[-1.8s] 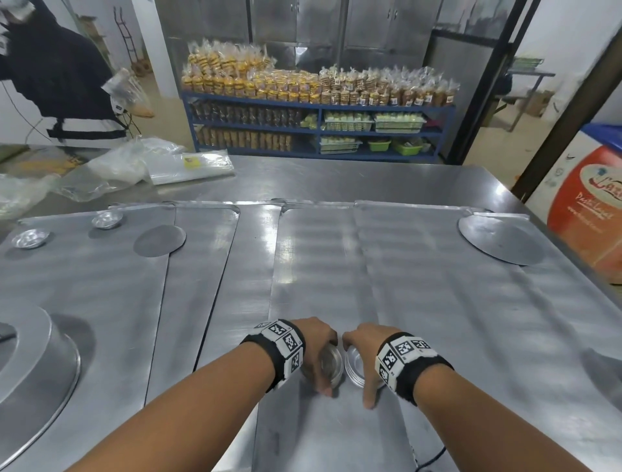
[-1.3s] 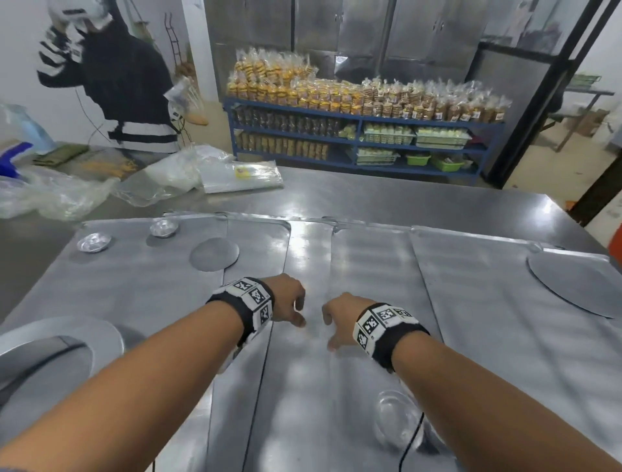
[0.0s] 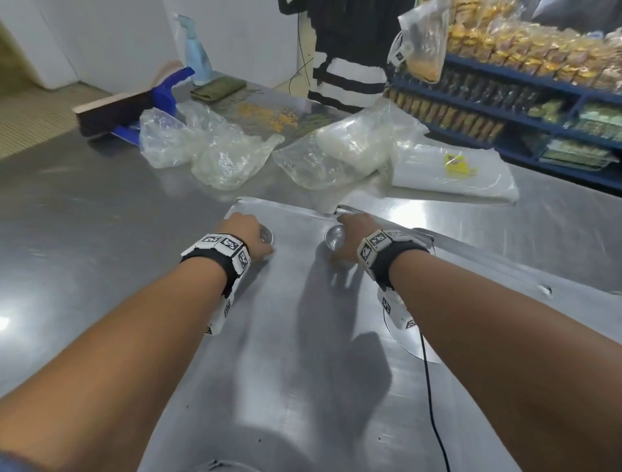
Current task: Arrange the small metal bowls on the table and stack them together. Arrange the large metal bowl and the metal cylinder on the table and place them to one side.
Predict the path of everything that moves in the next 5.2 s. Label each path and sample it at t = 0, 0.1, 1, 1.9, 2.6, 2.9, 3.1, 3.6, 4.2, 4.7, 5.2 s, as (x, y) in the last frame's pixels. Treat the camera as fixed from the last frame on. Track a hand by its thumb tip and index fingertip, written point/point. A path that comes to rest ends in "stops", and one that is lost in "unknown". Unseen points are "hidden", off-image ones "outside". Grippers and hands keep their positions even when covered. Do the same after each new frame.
small metal bowl: (259, 236) (260, 239) (584, 451) hidden hidden hidden hidden hidden hidden hidden hidden
small metal bowl: (339, 237) (339, 240) outside hidden hidden hidden hidden hidden hidden hidden hidden
left hand: (268, 247)/(256, 245) (269, 249)/(253, 243) (578, 448)/(539, 418) unknown
right hand: (333, 249)/(341, 234) (332, 247)/(341, 236) outside/(580, 392) unknown

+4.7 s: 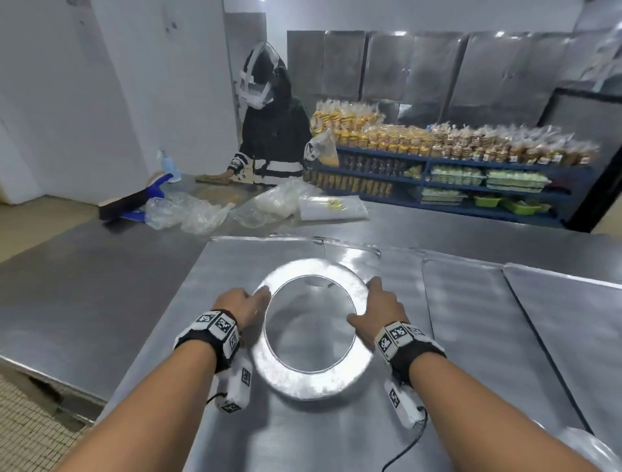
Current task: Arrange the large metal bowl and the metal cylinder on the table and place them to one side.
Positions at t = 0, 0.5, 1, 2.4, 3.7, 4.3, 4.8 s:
large round metal pan: (311, 328) (455, 317) (603, 361) outside outside outside outside
left hand: (268, 287)/(251, 311) (405, 289)/(410, 300) (572, 299)/(572, 307) (594, 350)/(579, 330) (582, 340)/(592, 334) (584, 335)/(587, 334) (581, 334)/(589, 334)
right hand: (350, 316)/(369, 287) (550, 308)/(558, 310) outside outside outside outside outside

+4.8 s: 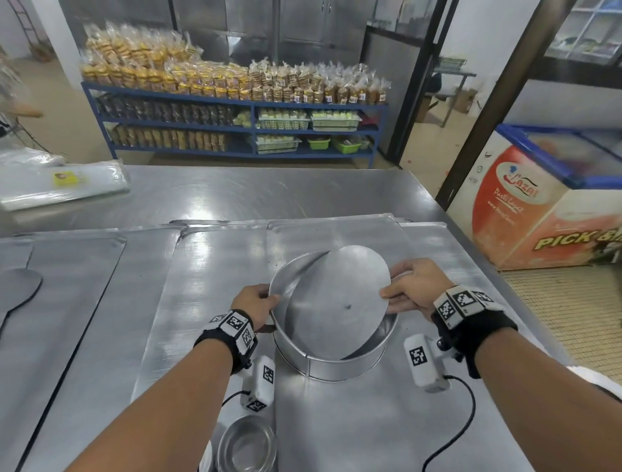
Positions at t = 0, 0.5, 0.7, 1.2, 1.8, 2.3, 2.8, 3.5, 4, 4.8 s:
large flat metal disc: (338, 302) (339, 312) (338, 323) (338, 323) (338, 323) (338, 323) hidden hidden hidden hidden
metal cylinder: (589, 416) (589, 416) (589, 416) (589, 416) (589, 416) (601, 405) (534, 320) (296, 270) (193, 318) (200, 328)
left hand: (276, 296)/(284, 294) (275, 299)/(282, 299) (273, 299)/(281, 299) (308, 303)/(293, 274) (554, 381)/(537, 356) (579, 390)/(562, 371) (525, 269)/(495, 305) (258, 240)/(263, 238) (141, 328)/(153, 298) (17, 293)/(10, 288)
right hand: (387, 300)/(387, 283) (367, 320)/(389, 301) (377, 319)/(394, 296) (399, 327)/(409, 325) outside outside (581, 345)/(604, 318) (336, 224)/(328, 254) (235, 303)/(230, 304) (238, 322)/(216, 312)

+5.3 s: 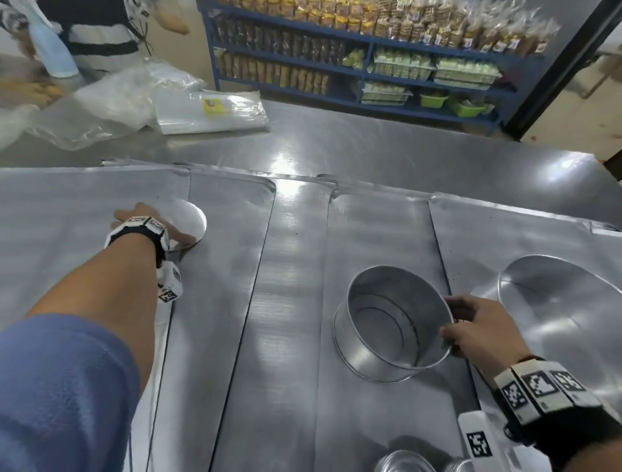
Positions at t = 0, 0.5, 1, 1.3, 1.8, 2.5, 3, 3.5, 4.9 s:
large round metal pan: (569, 326) (569, 326) (569, 326) (569, 326) (569, 326) (578, 352) (595, 357) outside outside
large flat metal disc: hidden hidden hidden hidden hidden (580, 363) (598, 365) outside hidden
metal cylinder: (392, 322) (389, 324) (390, 329) (394, 330) (410, 334) (421, 340) stops
small flat metal disc: (177, 224) (271, 199) (389, 307) (398, 322) (411, 338) (405, 334) stops
left hand: (192, 229)/(157, 202) (245, 193)/(241, 179) (363, 286)/(360, 276) (379, 314)/(379, 300) (417, 306)/(405, 293) (544, 368)/(518, 355) (580, 400)/(556, 397) (609, 364)/outside (616, 185)/(594, 184)
right hand: (445, 335)/(435, 306) (440, 332)/(432, 310) (438, 332)/(427, 316) (443, 330)/(427, 311) (452, 317)/(450, 301) outside outside outside outside

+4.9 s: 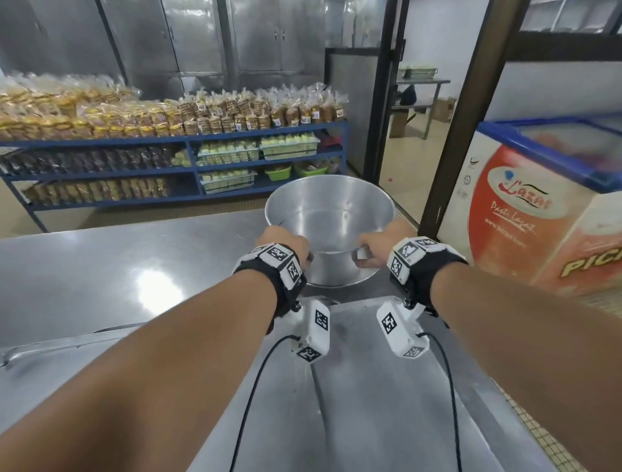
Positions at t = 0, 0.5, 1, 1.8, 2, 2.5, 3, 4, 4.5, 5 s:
large round metal pan: (330, 228) (342, 240) (317, 243) stops
metal cylinder: hidden hidden hidden hidden hidden hidden outside (220, 254) (228, 245) (234, 237)
left hand: (302, 247)/(289, 250) (315, 234)/(311, 241) (251, 253)/(240, 259) unknown
right hand: (353, 248)/(369, 240) (367, 225)/(374, 231) (335, 256)/(355, 247) unknown

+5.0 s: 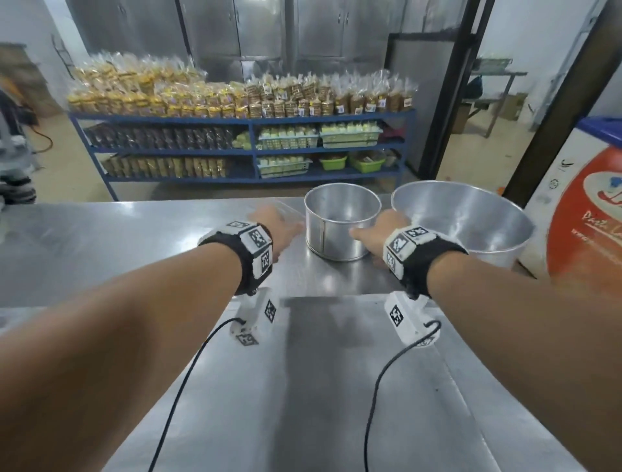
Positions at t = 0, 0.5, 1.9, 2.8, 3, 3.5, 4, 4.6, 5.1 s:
stack of small metal bowls: hidden hidden hidden outside (234, 387) (321, 266) (329, 268) (322, 278) (322, 278)
stack of small metal bowls: hidden hidden hidden outside (326, 369) (376, 260) (375, 266) (376, 277) (376, 277)
left hand: (304, 222)/(291, 238) (37, 430)/(61, 402) unknown
right hand: (350, 229)/(368, 238) (107, 403)/(179, 345) unknown

